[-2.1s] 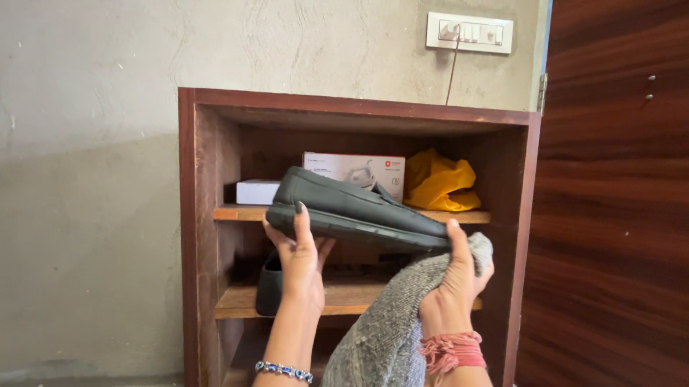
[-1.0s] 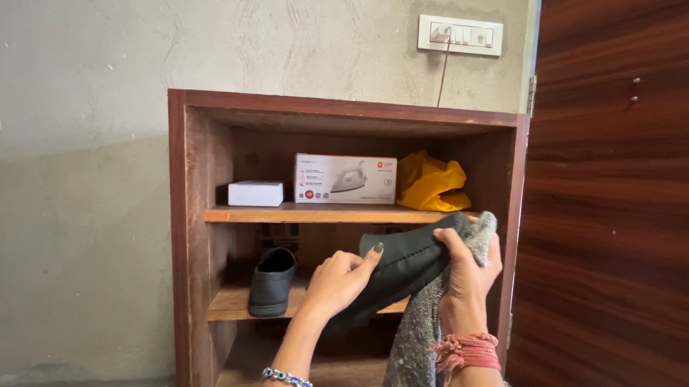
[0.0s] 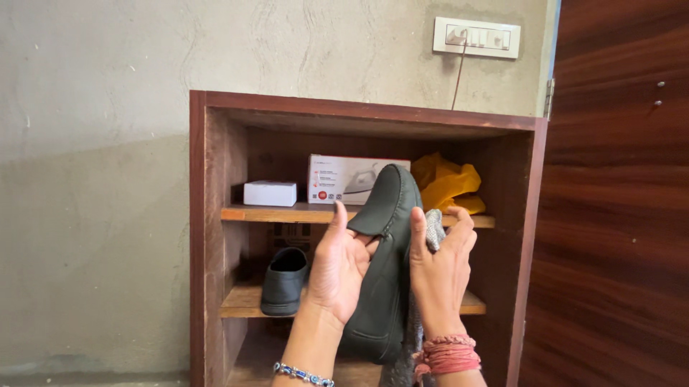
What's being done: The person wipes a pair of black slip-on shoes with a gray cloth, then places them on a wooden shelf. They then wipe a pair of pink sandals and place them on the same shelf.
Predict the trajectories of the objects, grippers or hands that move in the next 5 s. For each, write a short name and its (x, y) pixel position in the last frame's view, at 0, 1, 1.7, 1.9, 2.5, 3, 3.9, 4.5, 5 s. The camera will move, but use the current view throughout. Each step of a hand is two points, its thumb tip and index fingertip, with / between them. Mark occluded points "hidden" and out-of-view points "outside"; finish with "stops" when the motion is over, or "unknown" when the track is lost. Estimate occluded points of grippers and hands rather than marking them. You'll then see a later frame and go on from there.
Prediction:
black slip-on shoe: (385, 263) (327, 241) (311, 238) (353, 252) (353, 252) (344, 261) (322, 268) (329, 252) (368, 256)
gray cloth: (415, 317) (348, 316) (335, 325) (376, 319) (368, 321) (364, 329) (358, 343) (345, 334) (388, 320)
left hand: (338, 205)/(390, 205) (288, 207)/(316, 191) (267, 209)/(296, 189) (318, 215)/(350, 202) (327, 209)/(372, 198) (306, 209)/(351, 215) (348, 217)/(378, 221) (310, 198)/(358, 208) (349, 209)/(395, 202)
right hand: (419, 216)/(451, 213) (364, 263)/(358, 216) (345, 271)/(339, 233) (400, 241)/(402, 205) (392, 237)/(397, 202) (353, 269)/(352, 233) (378, 262)/(383, 227) (349, 290)/(347, 249) (415, 235)/(427, 204)

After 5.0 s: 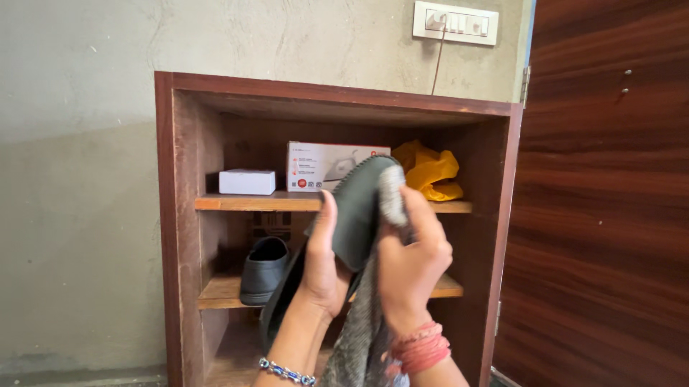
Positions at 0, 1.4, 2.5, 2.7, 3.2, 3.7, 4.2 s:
black slip-on shoe: (342, 242) (314, 255) (304, 263) (324, 271) (299, 268) (267, 254) (309, 268)
gray cloth: (364, 306) (393, 286) (394, 285) (417, 284) (391, 291) (351, 302) (386, 306)
left hand: (320, 194)/(369, 186) (376, 259)/(381, 221) (370, 261)/(377, 229) (393, 271)/(397, 236) (374, 263)/(382, 237) (357, 241)/(361, 228) (380, 254)/(392, 209)
right hand: (390, 218)/(402, 186) (414, 201)/(427, 174) (418, 191)/(426, 164) (444, 187)/(451, 169) (406, 194)/(414, 167) (353, 231)/(338, 190) (410, 204)/(423, 182)

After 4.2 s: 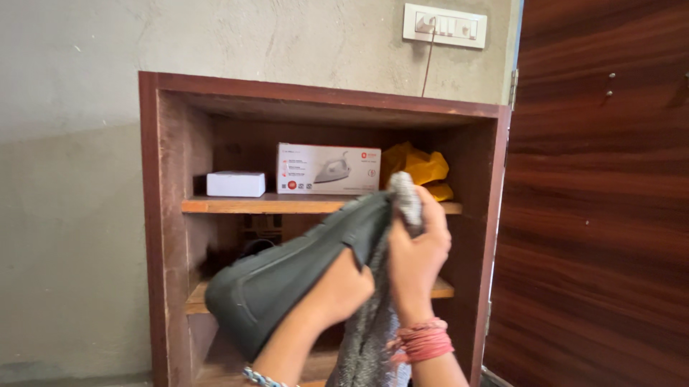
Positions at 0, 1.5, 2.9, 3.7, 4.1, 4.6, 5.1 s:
black slip-on shoe: (299, 269) (340, 241) (331, 244) (322, 264) (282, 250) (281, 249) (300, 255)
gray cloth: (375, 306) (377, 307) (356, 298) (380, 287) (328, 298) (330, 302) (361, 292)
left hand: (369, 255)/(381, 211) (346, 234)/(355, 215) (294, 195)/(357, 189) (366, 247)/(390, 250) (307, 207)/(343, 202) (303, 198)/(341, 196) (359, 216)/(381, 198)
right hand: (399, 206)/(411, 185) (416, 201)/(425, 184) (393, 208)/(406, 180) (410, 203)/(425, 179) (348, 228)/(351, 194) (338, 221)/(344, 196) (407, 199)/(419, 184)

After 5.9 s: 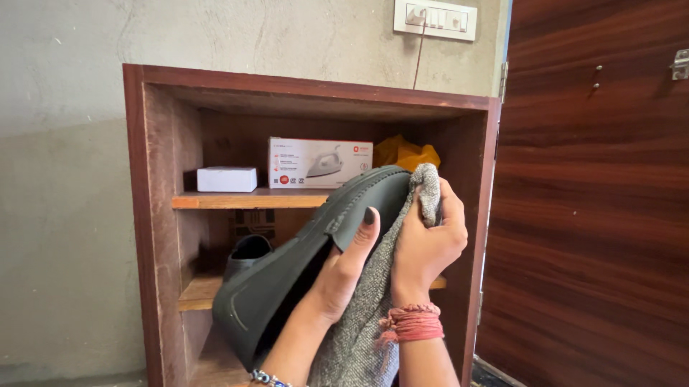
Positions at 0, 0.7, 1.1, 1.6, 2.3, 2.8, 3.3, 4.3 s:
black slip-on shoe: (304, 256) (285, 257) (266, 257) (288, 264) (277, 261) (258, 265) (295, 273) (271, 268)
gray cloth: (368, 296) (348, 302) (337, 311) (357, 313) (347, 316) (326, 320) (370, 316) (343, 320)
left hand: (364, 213)/(386, 201) (362, 229)/(369, 206) (317, 206)/(342, 210) (378, 237)/(382, 216) (377, 228)/(378, 207) (310, 195)/(331, 204) (376, 225)/(388, 226) (322, 197)/(364, 206)
right hand: (415, 188)/(432, 172) (381, 197)/(396, 177) (330, 216)/(339, 188) (399, 194)/(412, 188) (388, 195)/(400, 190) (319, 224)/(330, 198) (405, 195)/(419, 190) (356, 213)/(374, 196)

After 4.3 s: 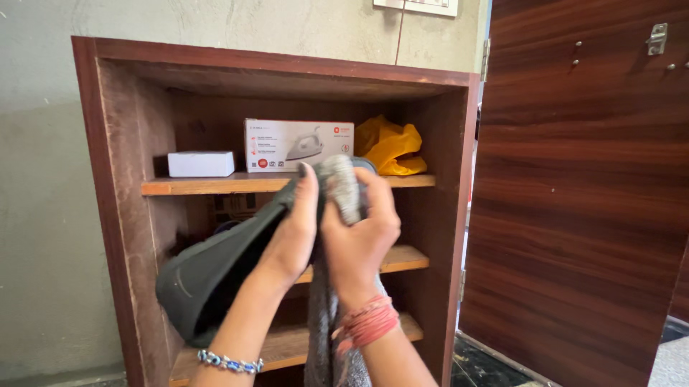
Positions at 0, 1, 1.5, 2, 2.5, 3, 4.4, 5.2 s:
black slip-on shoe: (248, 245) (240, 226) (316, 226) (263, 227) (288, 236) (286, 240) (302, 259) (283, 257)
gray cloth: (323, 296) (283, 310) (352, 291) (300, 299) (345, 282) (350, 281) (383, 294) (370, 296)
left hand: (299, 170)/(344, 180) (256, 151)/(313, 158) (351, 198)/(374, 197) (293, 183)/(315, 193) (335, 196)/(360, 200) (346, 194)/(369, 192) (386, 272)/(383, 271) (360, 257)/(350, 255)
right hand: (335, 186)/(354, 169) (266, 239)/(292, 207) (415, 173)/(427, 175) (309, 204)/(317, 188) (397, 161)/(402, 161) (410, 167)/(414, 171) (435, 178)/(428, 181) (416, 183)/(409, 196)

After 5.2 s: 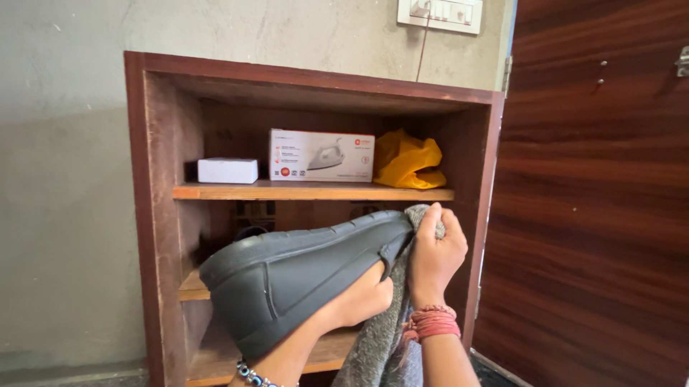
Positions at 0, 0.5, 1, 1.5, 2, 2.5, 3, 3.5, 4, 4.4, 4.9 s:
black slip-on shoe: (301, 274) (261, 270) (247, 271) (263, 274) (272, 275) (259, 272) (276, 266) (289, 273) (281, 269) (280, 262) (298, 271)
gray cloth: (388, 317) (363, 319) (354, 323) (384, 336) (374, 333) (363, 335) (385, 324) (395, 317) (371, 314) (390, 303) (393, 306)
left hand: (378, 277)/(368, 274) (353, 271)/(357, 261) (349, 270)/(359, 264) (360, 289)/(363, 281) (358, 285)/(354, 282) (352, 279)/(361, 272) (364, 272)/(371, 263) (370, 282)/(364, 272) (362, 276)/(367, 267) (373, 266)/(381, 250) (384, 275)/(381, 276)
right hand: (435, 204)/(428, 217) (373, 199)/(376, 215) (352, 197)/(357, 215) (416, 217)/(413, 238) (422, 211)/(421, 237) (382, 197)/(385, 217) (408, 195)/(408, 216) (440, 209)/(436, 232) (405, 198)/(406, 220) (433, 193)/(428, 214) (460, 203)/(446, 229)

